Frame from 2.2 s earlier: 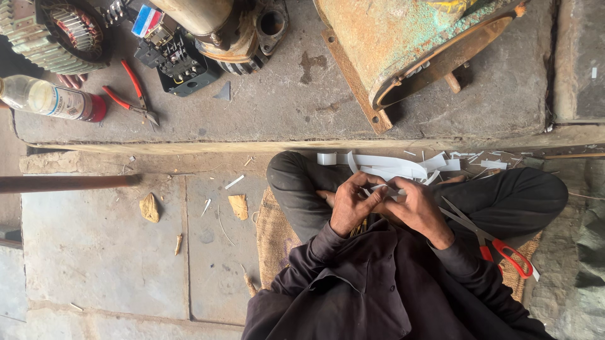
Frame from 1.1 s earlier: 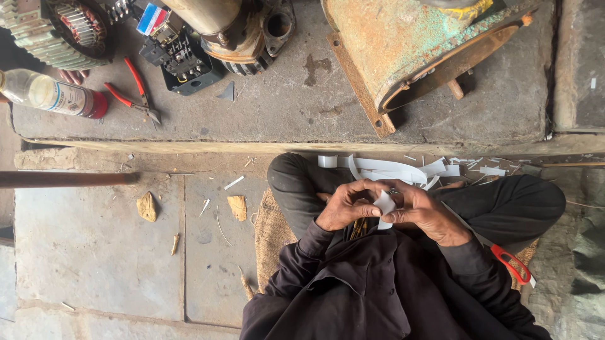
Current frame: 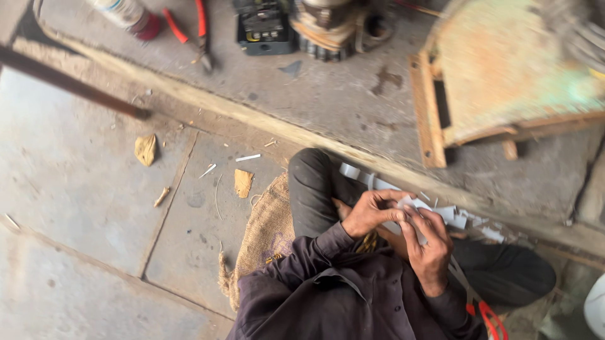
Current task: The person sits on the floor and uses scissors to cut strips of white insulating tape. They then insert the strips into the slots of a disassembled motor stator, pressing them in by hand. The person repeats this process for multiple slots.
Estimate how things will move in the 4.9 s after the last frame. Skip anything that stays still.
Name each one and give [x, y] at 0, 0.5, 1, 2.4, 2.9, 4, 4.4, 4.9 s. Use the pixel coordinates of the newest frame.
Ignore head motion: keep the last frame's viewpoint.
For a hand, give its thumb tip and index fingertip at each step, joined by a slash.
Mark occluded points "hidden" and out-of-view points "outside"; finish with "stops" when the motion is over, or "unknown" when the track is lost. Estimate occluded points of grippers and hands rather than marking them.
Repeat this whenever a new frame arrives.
white insulating strip: [408, 210] [367, 203] [345, 193] [455, 221] [519, 133] [509, 136] [507, 137] [577, 185]
left hand: [404, 214]/[413, 196] [362, 197]/[372, 185] [340, 180]/[347, 176] [433, 228]/[438, 212] [401, 217]/[403, 208] [393, 212]/[396, 206] stops
right hand: [405, 220]/[410, 206] [355, 213]/[361, 188] [342, 214]/[344, 191] [455, 227]/[462, 216] [512, 135]/[524, 131] [500, 129]/[514, 124] [500, 131]/[514, 125] [559, 187]/[594, 183]

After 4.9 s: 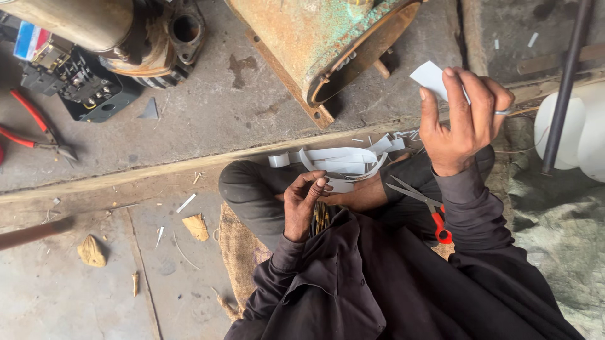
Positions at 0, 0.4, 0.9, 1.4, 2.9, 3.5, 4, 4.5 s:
white insulating strip: [435, 80] [387, 58] [373, 55] [370, 53] [368, 61] [364, 55] [372, 61] [371, 61]
left hand: [322, 183]/[325, 174] [317, 184]/[321, 175] [312, 183]/[317, 176] stops
right hand: [424, 89]/[445, 72] [385, 63]/[394, 54] [369, 58]/[371, 52] [365, 54]/[368, 50] [359, 76]/[374, 45] [361, 62]/[370, 44] [358, 73]/[363, 52] [369, 82]/[375, 71]

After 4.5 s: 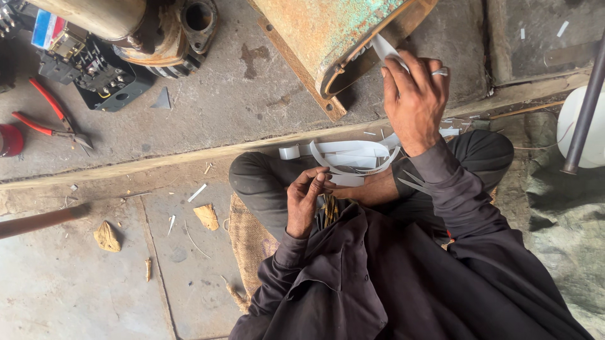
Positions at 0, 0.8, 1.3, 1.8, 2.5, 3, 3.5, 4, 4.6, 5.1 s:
white insulating strip: [388, 51] [381, 44] [380, 42] [382, 44] [387, 50] [391, 58] [382, 57] [382, 53] hidden hidden
left hand: [322, 177]/[328, 170] [285, 87]/[279, 74] unknown
right hand: [385, 73]/[391, 62] [384, 62]/[389, 56] [376, 56]/[378, 49] [380, 59]/[384, 54] [384, 63]/[391, 52] [401, 64]/[399, 56] [389, 56]/[389, 47] [388, 61]/[422, 23] [383, 55]/[403, 24] [382, 51]/[401, 23]

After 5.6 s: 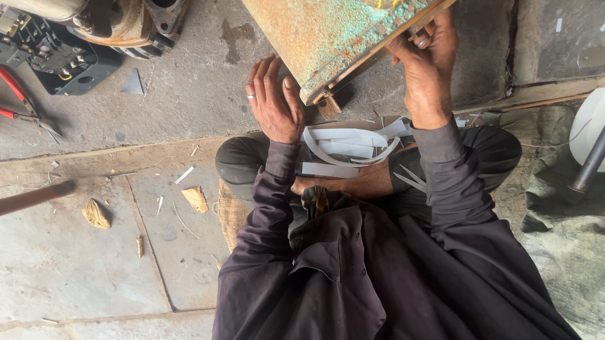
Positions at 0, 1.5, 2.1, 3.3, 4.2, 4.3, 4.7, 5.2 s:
curved white insulating strip: [346, 163] [346, 163] [329, 164] [354, 175] [341, 142] [358, 144] [372, 152] [360, 164]
left hand: [288, 77]/[278, 58] [258, 176]/[255, 156] [282, 166]/[283, 148] [342, 165]/[337, 131] [254, 168]/[251, 146] [265, 163]/[266, 143] [335, 162]/[332, 137] [337, 156]/[336, 128]
right hand: [387, 37]/[410, 14] [346, 148]/[347, 132] [320, 152]/[325, 139] [378, 178]/[371, 164] [353, 154]/[358, 147] [372, 152]/[372, 145] [402, 155]/[401, 148] [378, 197]/[378, 188]

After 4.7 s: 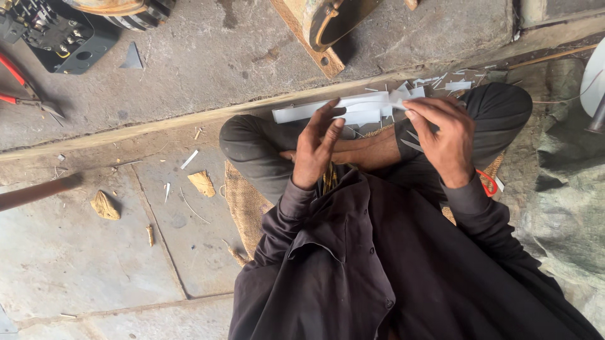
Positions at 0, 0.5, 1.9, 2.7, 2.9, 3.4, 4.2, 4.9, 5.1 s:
curved white insulating strip: [378, 106] [363, 120] [377, 140] [378, 144] [359, 138] [372, 144] [375, 137] outside outside
left hand: [340, 124]/[336, 100] [342, 117]/[339, 93] [342, 134]/[349, 105] [341, 138]/[358, 108] [347, 144]/[364, 110] [352, 157]/[376, 129] [361, 143]/[372, 124] [329, 141]/[335, 112] [325, 139]/[331, 112]
right hand: [409, 109]/[408, 102] [386, 156]/[386, 146] [405, 168]/[406, 160] [399, 181]/[403, 161] [388, 204]/[390, 143] [363, 163]/[355, 142] [367, 138]/[372, 122] outside outside

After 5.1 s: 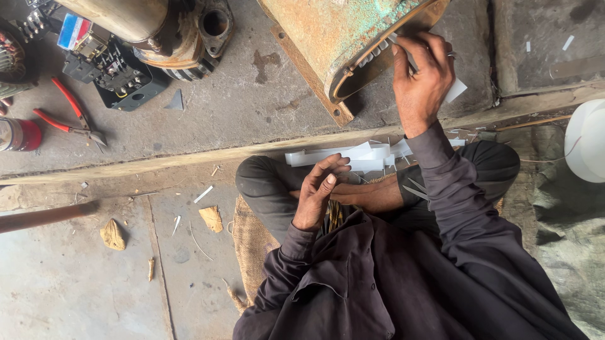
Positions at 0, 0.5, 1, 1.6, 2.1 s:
curved white insulating strip: [421, 66] [421, 68] [402, 49] [400, 50] [394, 41]
right hand: [394, 48]/[400, 39] [390, 46]/[394, 35] [395, 52]/[407, 18] [405, 70]/[412, 45] [403, 70]/[408, 37]

